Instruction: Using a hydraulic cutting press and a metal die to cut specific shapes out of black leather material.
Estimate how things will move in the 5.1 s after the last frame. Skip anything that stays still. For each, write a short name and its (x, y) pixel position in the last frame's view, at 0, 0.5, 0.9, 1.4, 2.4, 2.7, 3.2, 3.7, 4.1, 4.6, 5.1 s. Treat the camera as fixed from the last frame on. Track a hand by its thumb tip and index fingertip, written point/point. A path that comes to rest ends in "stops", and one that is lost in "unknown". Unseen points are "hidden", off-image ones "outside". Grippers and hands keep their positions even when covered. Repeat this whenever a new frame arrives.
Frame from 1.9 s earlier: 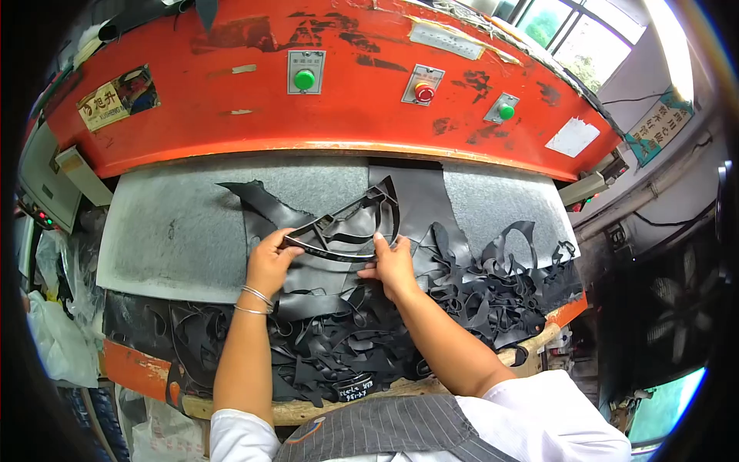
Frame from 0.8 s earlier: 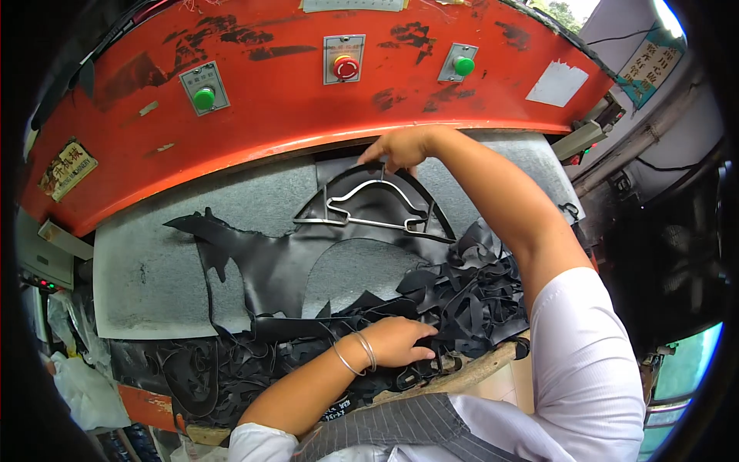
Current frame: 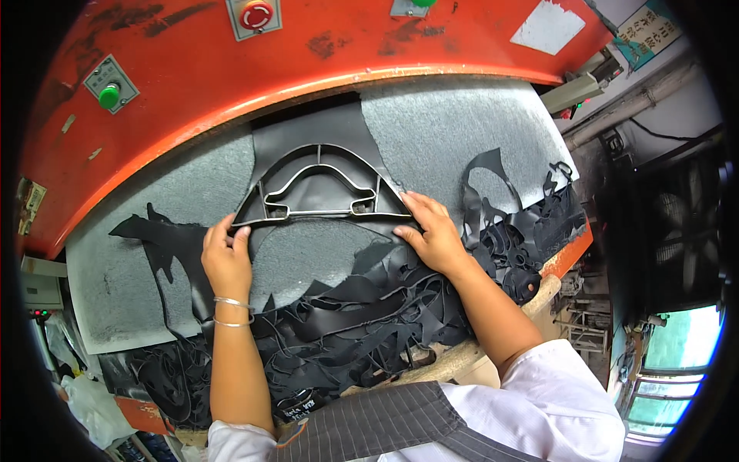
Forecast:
large curved metal cutting die: (321, 187) (321, 193) (321, 192) (316, 190) hidden hidden hidden (326, 186) (322, 192) (493, 225) (451, 269)
black leather sheet: (303, 202) (303, 202) (303, 202) (303, 202) (303, 202) (303, 202) (303, 202) (303, 202) (284, 187) (312, 197) (341, 218)
left hand: (245, 231)/(231, 216) (237, 219)/(225, 203) (235, 224)/(223, 206) (231, 216)/(221, 205) (126, 316)/(135, 305) (241, 319)/(239, 340) (365, 350)/(345, 340) (317, 305)/(306, 295) (267, 244)/(235, 216) (254, 262)/(250, 257) (443, 330)/(426, 245)
right hand: (398, 233)/(404, 196) (401, 249)/(406, 215) (402, 249)/(404, 205) (393, 241)/(393, 200) (514, 128)/(523, 119) (459, 223)/(459, 221) (409, 319)/(408, 306) (371, 222)/(373, 179) (369, 222)/(367, 189) (505, 278)/(507, 235) (460, 324)/(460, 273)

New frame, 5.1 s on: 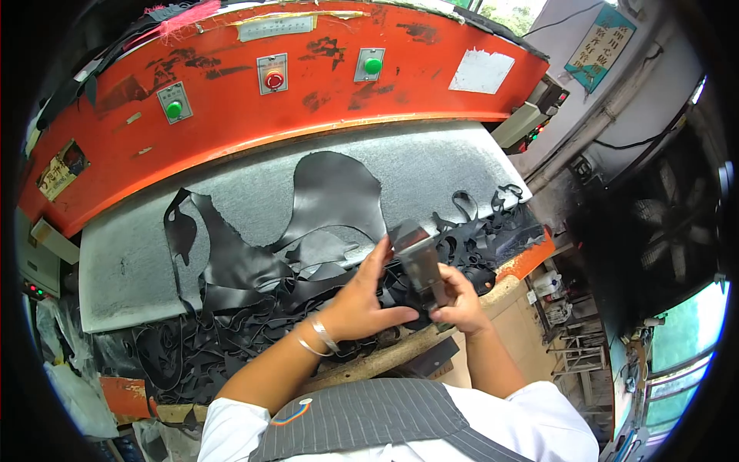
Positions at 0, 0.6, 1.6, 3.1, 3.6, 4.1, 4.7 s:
large curved metal cutting die: (418, 268) (411, 302) (442, 261) (438, 211) (429, 224) (437, 212) (307, 183)
black leather sheet: (312, 219) (312, 219) (312, 219) (312, 219) (333, 207) (315, 192) (305, 209)
left hand: (412, 313)/(393, 244) (419, 294)/(410, 260) (297, 307)/(295, 295) (179, 370)/(145, 340) (298, 211)/(282, 218) (286, 231)/(265, 213) (292, 221)/(276, 207)
right hand: (431, 317)/(427, 272) (411, 350)/(421, 292) (444, 284)/(441, 233) (413, 234)/(409, 216) (423, 260)/(453, 234) (433, 258)/(449, 240) (341, 218)/(344, 200)

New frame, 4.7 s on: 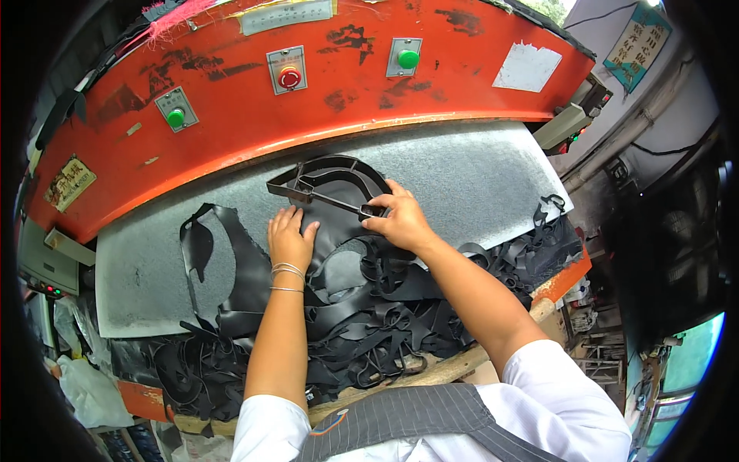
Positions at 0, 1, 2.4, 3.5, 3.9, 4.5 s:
large curved metal cutting die: (333, 187) (348, 189) (359, 198) (385, 207) (358, 190) (335, 188)
left hand: (316, 225)/(299, 210) (282, 211)/(272, 194) (335, 276)/(330, 255) (340, 263)/(335, 245) (337, 265)/(333, 248) (321, 263)/(317, 245)
right hand: (368, 226)/(372, 206) (394, 252)/(401, 218) (379, 189)/(383, 164) (409, 247)/(418, 217) (335, 221)/(353, 200) (327, 212)/(345, 184)

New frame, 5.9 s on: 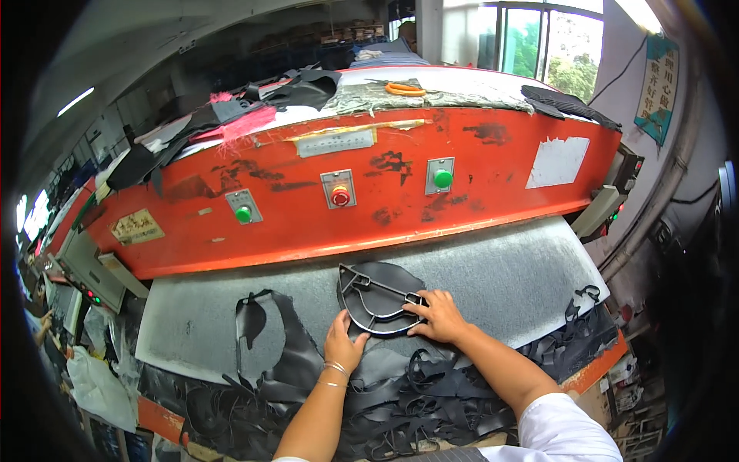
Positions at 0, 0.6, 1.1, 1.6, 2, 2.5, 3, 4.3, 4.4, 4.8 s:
large curved metal cutting die: (379, 303) (442, 83) (439, 63) (402, 98) (402, 98) (402, 98) (402, 98) hidden hidden hidden
bunch of black leather cutouts: (217, 405) (217, 405) (217, 405) (217, 405) (213, 394) (150, 404) (213, 439) hidden hidden hidden
left hand: (370, 338)/(348, 314) (358, 371)/(347, 357) (244, 416)/(234, 415) (243, 417)/(235, 409) (215, 387)/(211, 381) (144, 399)/(150, 398) (208, 425)/(202, 407) unknown
right hand: (414, 337)/(409, 311) (497, 114)/(490, 79) (463, 62)/(466, 47) (460, 289)/(453, 276) (311, 393)/(292, 373) (257, 348)/(258, 349) (214, 419)/(204, 406) (389, 451)/(379, 443) (381, 457)/(375, 449) (389, 451)/(387, 449)

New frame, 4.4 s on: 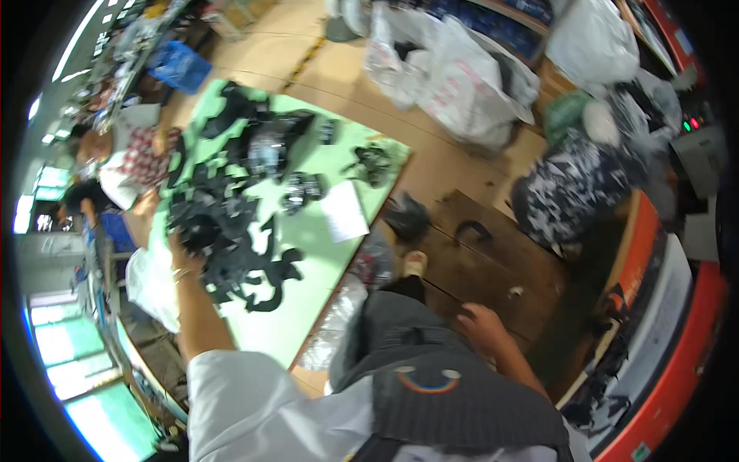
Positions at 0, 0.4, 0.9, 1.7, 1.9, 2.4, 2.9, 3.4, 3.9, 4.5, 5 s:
black leather sheet: (569, 434) (569, 434) (569, 434) (569, 434) (569, 434) (569, 434) (558, 409) (564, 400) (574, 379) (566, 384) (566, 384)
small metal cutting die: hidden hidden hidden hidden hidden hidden (530, 446) (530, 446) (530, 446) (498, 422) (592, 395)
arch-shaped black leather piece: (471, 229) (471, 229) (471, 229) (380, 173) hidden hidden hidden hidden hidden hidden hidden
left hand: (204, 239)/(192, 225) (262, 293)/(259, 307) (262, 328)/(265, 335) (367, 279)/(360, 287) (339, 223)/(332, 225) (402, 142)/(396, 137) (560, 166)/(543, 157) (596, 313)/(602, 295) (587, 345)/(601, 345) (573, 347)/(577, 347) (558, 354)/(568, 352)
right hand: (461, 320)/(465, 310) (430, 282)/(429, 276) (442, 258)/(448, 255) (369, 270)/(347, 239) (267, 291)/(248, 278) (459, 177)/(463, 171) (534, 431)/(524, 440) (537, 418)/(534, 426) (528, 427)/(534, 435) (457, 409)/(462, 412) (561, 392)/(558, 400)

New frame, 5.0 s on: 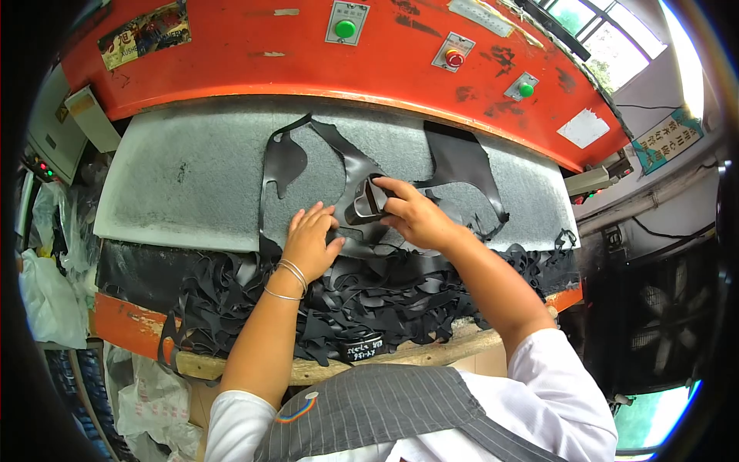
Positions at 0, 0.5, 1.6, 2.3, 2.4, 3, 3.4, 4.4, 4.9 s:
black leather sheet: (375, 185) (375, 185) (375, 185) (378, 200) (378, 201) (380, 215) (411, 247) (402, 174) (416, 192)
small metal cutting die: (369, 202) (369, 200) (368, 200) (387, 207) (388, 207) (398, 212) (429, 221) (511, 279) (391, 178)
sliding press table with grey cutting board: (341, 225) (341, 225) (341, 225) (305, 238) (304, 235) (340, 237) stops
left hand: (340, 241)/(333, 227) (337, 239)/(335, 229) (327, 145)/(325, 146) (288, 347)/(284, 347) (296, 344)/(291, 347) (386, 282)/(373, 255) (376, 292)/(375, 262) (350, 221)/(342, 218) (388, 247)/(379, 222)
right hand: (385, 221)/(397, 215) (392, 232)/(394, 193) (576, 155)/(577, 147) (370, 345)/(362, 325) (378, 343)/(371, 323) (415, 222)/(404, 171) (421, 229)/(437, 191) (473, 308)/(481, 270) (378, 181)/(397, 156)

